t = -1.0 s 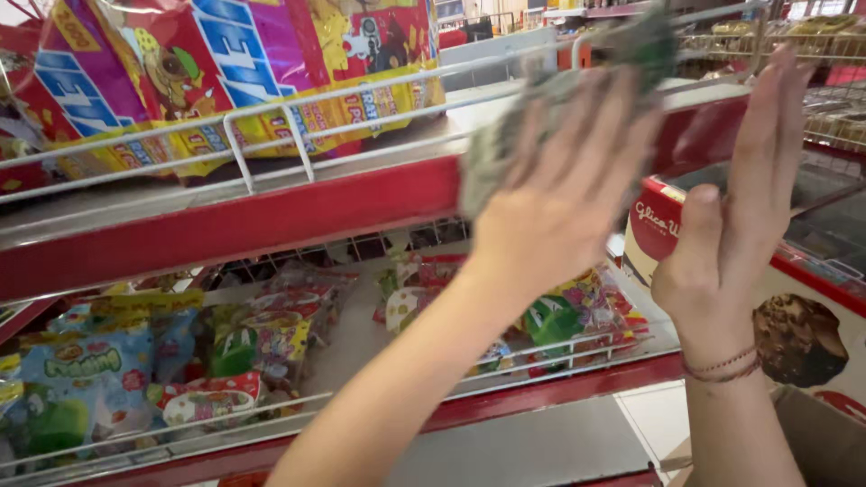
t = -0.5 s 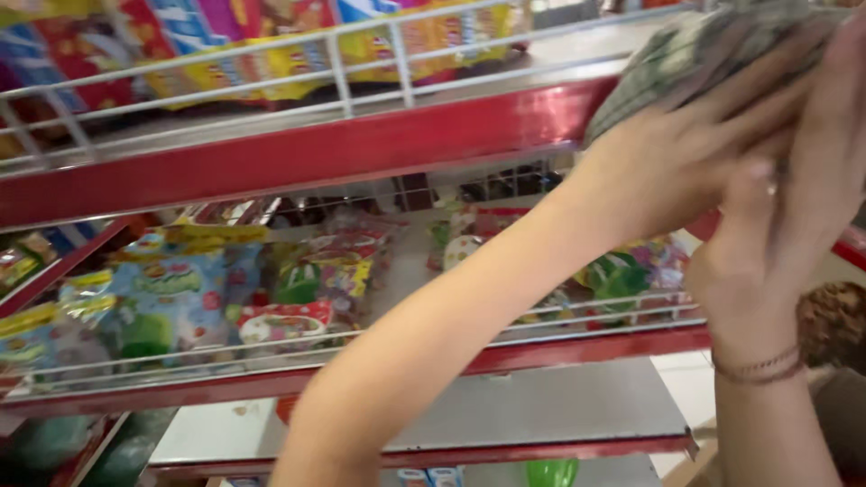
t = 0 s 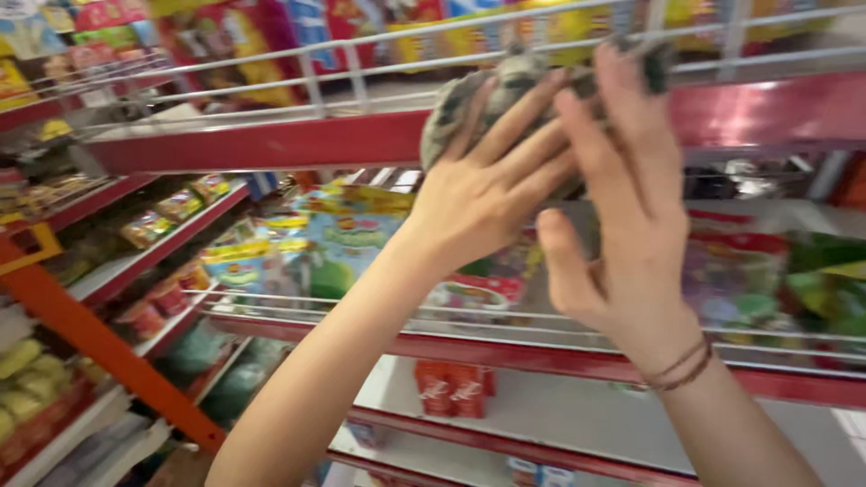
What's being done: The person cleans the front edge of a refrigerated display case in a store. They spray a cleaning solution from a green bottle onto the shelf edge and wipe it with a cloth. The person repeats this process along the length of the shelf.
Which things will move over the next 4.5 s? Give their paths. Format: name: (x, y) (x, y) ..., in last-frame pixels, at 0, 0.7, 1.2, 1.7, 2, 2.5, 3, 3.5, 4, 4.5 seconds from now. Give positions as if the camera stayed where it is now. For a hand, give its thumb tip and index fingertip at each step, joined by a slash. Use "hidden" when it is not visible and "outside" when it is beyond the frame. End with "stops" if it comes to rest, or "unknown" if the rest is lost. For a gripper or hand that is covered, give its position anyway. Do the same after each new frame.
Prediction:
green checked cloth: (534, 101) (122, 135) (231, 116) (109, 136) (230, 137) (153, 144) (320, 104) (478, 115) (771, 130) outside
left hand: (542, 198)/(584, 144) (176, 161)/(152, 135) (269, 174)/(246, 123) (164, 140)/(155, 132) (276, 175)/(252, 146) (208, 163)/(182, 133) (368, 116)/(350, 78) (547, 144)/(544, 96) outside outside
right hand: (551, 206)/(572, 107) (254, 153)/(226, 115) (327, 158)/(317, 163) (328, 172)/(323, 175) (344, 172)/(329, 175) (317, 161)/(307, 164) (447, 158)/(436, 129) (643, 178)/(660, 146) outside outside

